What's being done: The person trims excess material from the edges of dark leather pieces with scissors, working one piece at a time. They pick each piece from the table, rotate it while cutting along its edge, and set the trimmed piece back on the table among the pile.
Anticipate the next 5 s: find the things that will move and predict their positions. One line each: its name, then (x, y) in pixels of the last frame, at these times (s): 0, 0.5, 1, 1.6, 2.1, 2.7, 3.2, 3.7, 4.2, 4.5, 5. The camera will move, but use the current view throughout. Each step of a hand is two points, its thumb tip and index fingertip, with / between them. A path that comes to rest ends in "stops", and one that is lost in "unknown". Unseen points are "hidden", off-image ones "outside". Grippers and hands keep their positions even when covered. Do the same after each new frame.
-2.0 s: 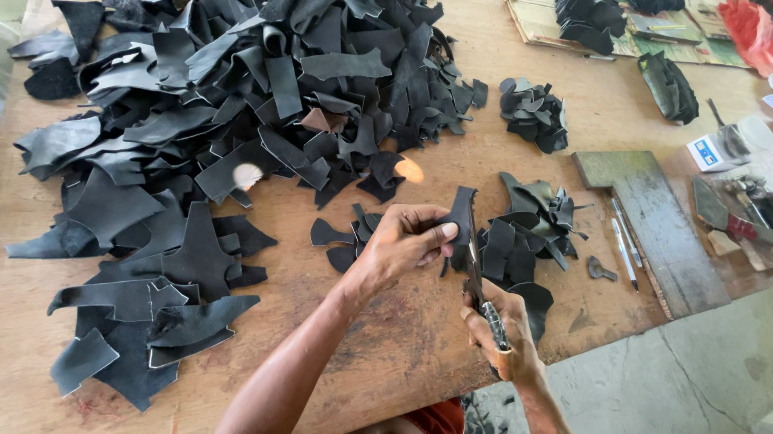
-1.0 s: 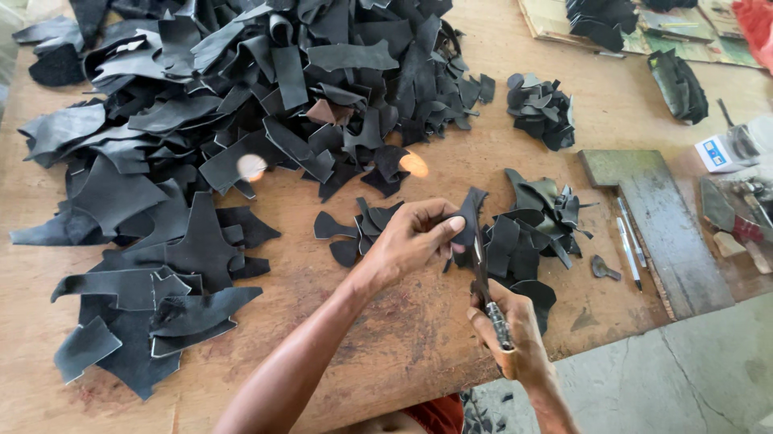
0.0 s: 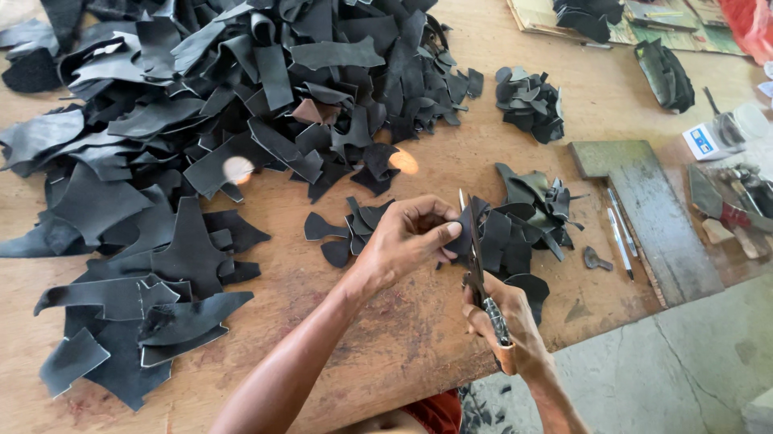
large metal scissors with wrapped handles: (477, 280) (490, 300) (481, 316) (474, 332) (470, 359) (451, 373) (499, 345) (557, 350) (585, 378) (591, 395) (586, 393)
small narrow dark leather piece: (465, 231) (477, 255) (470, 267) (463, 280) (459, 312) (442, 344) (379, 288) stops
broad rounded dark leather piece: (530, 293) (530, 293) (530, 293) (530, 293) (530, 293) (530, 293) (530, 293) (530, 293) (530, 293) (579, 323) (630, 393)
thin dark leather trimmings: hidden hidden hidden hidden (506, 347) (506, 347) (506, 347) (506, 347) (539, 378) hidden hidden
left hand: (458, 228)/(460, 225) (474, 260)/(473, 258) (462, 272)/(461, 271) (456, 289)/(455, 291) (460, 309)/(461, 321) (450, 330)/(452, 338) (452, 320)/(464, 299) (480, 375)/(489, 339) (540, 388)/(549, 356) (544, 328)/(552, 304) (571, 422)/(577, 376)
right hand: (468, 306)/(469, 305) (477, 323)/(478, 315) (470, 340)/(468, 333) (461, 352)/(460, 356) (461, 379)/(462, 383) (441, 391)/(444, 406) (486, 363)/(485, 371) (535, 366)/(536, 372) (563, 383)/(564, 390) (568, 398)/(568, 401) (558, 406)/(555, 405)

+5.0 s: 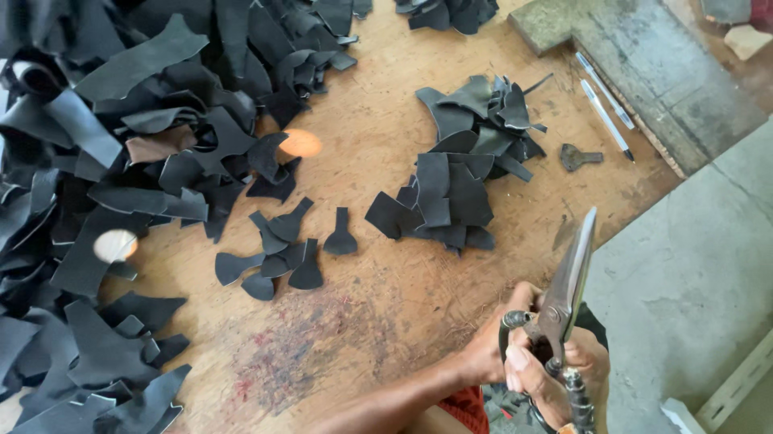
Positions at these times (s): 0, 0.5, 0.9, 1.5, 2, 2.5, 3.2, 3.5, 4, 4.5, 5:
large metal scissors with wrapped handles: (554, 323) (497, 308) (455, 321) (453, 329) (433, 332) (409, 316) (416, 304) (405, 307) (393, 312) (389, 309) (396, 304)
broad rounded dark leather piece: (591, 325) (414, 216) (397, 239) (391, 244) (370, 236) (368, 234) (377, 209) (376, 203) (371, 216) (362, 213) (362, 213)
left hand: (549, 357)/(543, 302) (397, 243)/(392, 208) (373, 255)/(379, 235) (370, 262)/(369, 253) (349, 275)/(346, 254) (344, 279)/(326, 264) (347, 269)/(344, 232) (344, 239)/(354, 219) (337, 258)/(332, 239) (326, 254)/(323, 235) (321, 254)/(321, 232)
right hand: (520, 349)/(518, 347) (474, 342)/(473, 330) (440, 352)/(447, 348) (436, 358)/(455, 352) (417, 357)/(428, 359) (394, 352)/(403, 334) (400, 323)/(400, 327) (391, 334)/(393, 329) (379, 346)/(389, 324) (373, 348)/(387, 330) (386, 339)/(395, 335)

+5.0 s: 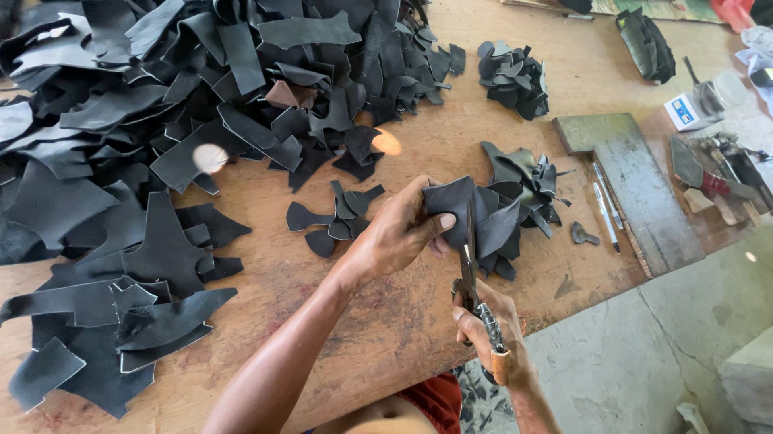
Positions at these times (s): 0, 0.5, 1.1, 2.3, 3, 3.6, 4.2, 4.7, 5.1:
large metal scissors with wrapped handles: (470, 285) (471, 286) (468, 287) (479, 278) (475, 282) (469, 286) (482, 279) (486, 285) (485, 293)
broad rounded dark leather piece: (453, 210) (452, 211) (453, 210) (464, 222) (460, 226) (462, 231) (470, 229) (467, 235) (464, 248)
left hand: (453, 218)/(448, 204) (454, 219)/(449, 207) (455, 214)/(451, 208) (462, 220)/(465, 221) (455, 227)/(456, 225) (459, 220)/(464, 222) (468, 216)/(477, 210) (468, 222)/(476, 215) (472, 236)/(479, 227)
right hand: (456, 309)/(457, 311) (461, 313)/(461, 319) (460, 309)/(458, 317) (466, 306)/(463, 303) (457, 304)/(450, 287) (453, 304)/(451, 311) (463, 294)/(460, 299) (468, 302)/(468, 309) (473, 314)/(476, 323)

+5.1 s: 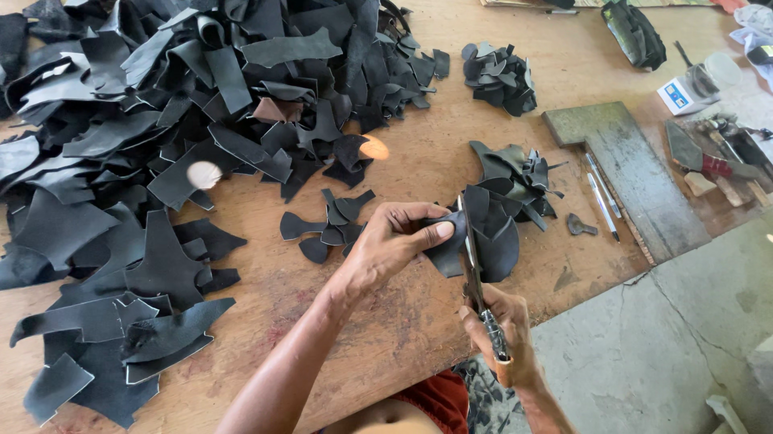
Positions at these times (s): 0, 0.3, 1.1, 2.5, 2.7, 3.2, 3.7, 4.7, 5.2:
broad rounded dark leather piece: (446, 242) (447, 244) (449, 226) (449, 221) (451, 222) (448, 224) (444, 224) (445, 230) (439, 238)
right hand: (463, 309)/(468, 318) (458, 313)/(458, 321) (450, 303)/(444, 299) (451, 295)/(448, 285) (454, 296)/(452, 293) (461, 300)/(460, 303) (454, 300)/(452, 309) (459, 296)/(460, 304) (456, 304)/(455, 312)

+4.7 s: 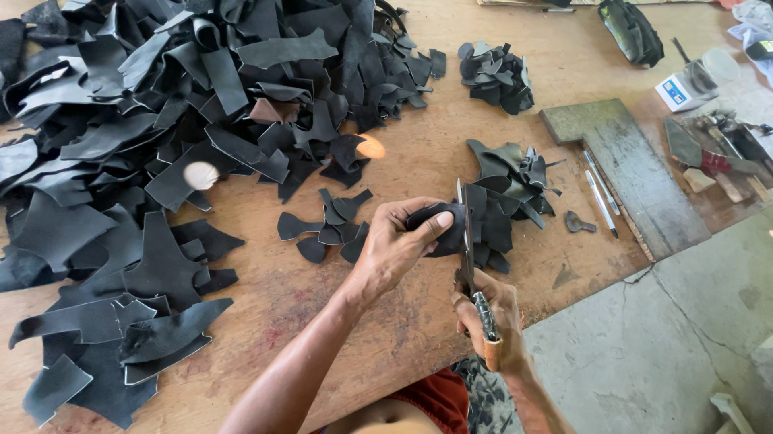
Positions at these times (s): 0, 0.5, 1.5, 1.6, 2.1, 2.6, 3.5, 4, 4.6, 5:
large metal scissors with wrapped handles: (469, 272) (464, 280) (463, 297) (469, 297) (466, 277) (465, 273) (470, 276) (472, 277) (466, 272) (470, 265)
broad rounded dark leather piece: (440, 228) (434, 236) (428, 246) (430, 229) (449, 222) (450, 219) (453, 219) (456, 218) (455, 207) (458, 209)
left hand: (450, 218)/(454, 215) (448, 227)/(452, 224) (438, 246)/(440, 246) (442, 245)/(439, 242) (449, 233)/(452, 231) (449, 230)/(451, 230) (451, 222)/(448, 238) (451, 222)/(456, 221) (451, 221)/(456, 192) (454, 221)/(462, 194)
right hand: (455, 294)/(456, 302) (452, 302)/(452, 310) (450, 323)/(449, 325) (455, 322)/(453, 324) (452, 304)/(451, 290) (453, 301)/(449, 283) (457, 303)/(457, 303) (461, 302)/(456, 308) (449, 293)/(447, 300) (451, 282)/(451, 282)

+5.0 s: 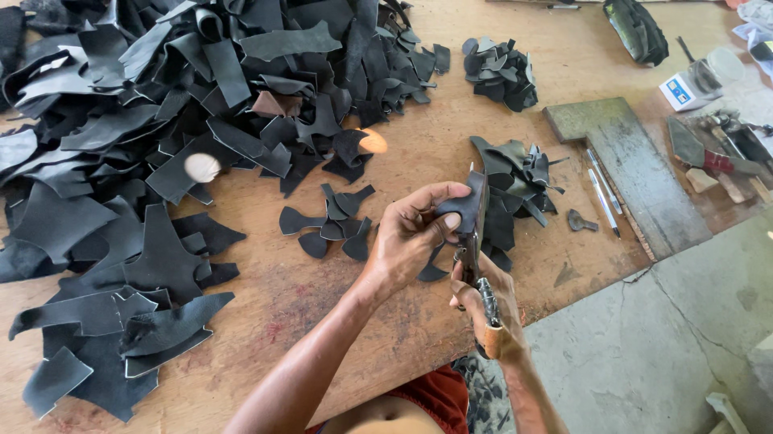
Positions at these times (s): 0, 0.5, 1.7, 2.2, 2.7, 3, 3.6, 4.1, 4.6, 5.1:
large metal scissors with wrapped handles: (473, 263) (474, 263) (474, 267) (473, 261) (471, 265) (467, 267) (469, 277) (459, 299) (456, 314) (498, 278)
broad rounded dark leather piece: (463, 206) (457, 212) (460, 226) (463, 221) (462, 220) (460, 224) (461, 236) (452, 260) (446, 280) (438, 260)
left hand: (458, 219)/(467, 191) (457, 215)/(466, 193) (458, 220)/(457, 216) (457, 213)/(456, 213) (452, 214)/(453, 218) (449, 221)/(451, 222) (456, 230)/(455, 233) (456, 240)/(457, 250) (442, 268)/(443, 270) (431, 268)/(435, 252)
right hand: (454, 279)/(454, 279) (459, 285)/(458, 290) (460, 290)/(459, 292) (460, 287)/(458, 283) (456, 286)/(456, 289) (452, 290)/(448, 292) (459, 300)/(453, 307) (449, 323)/(449, 326) (445, 338)/(441, 340) (482, 293)/(478, 298)

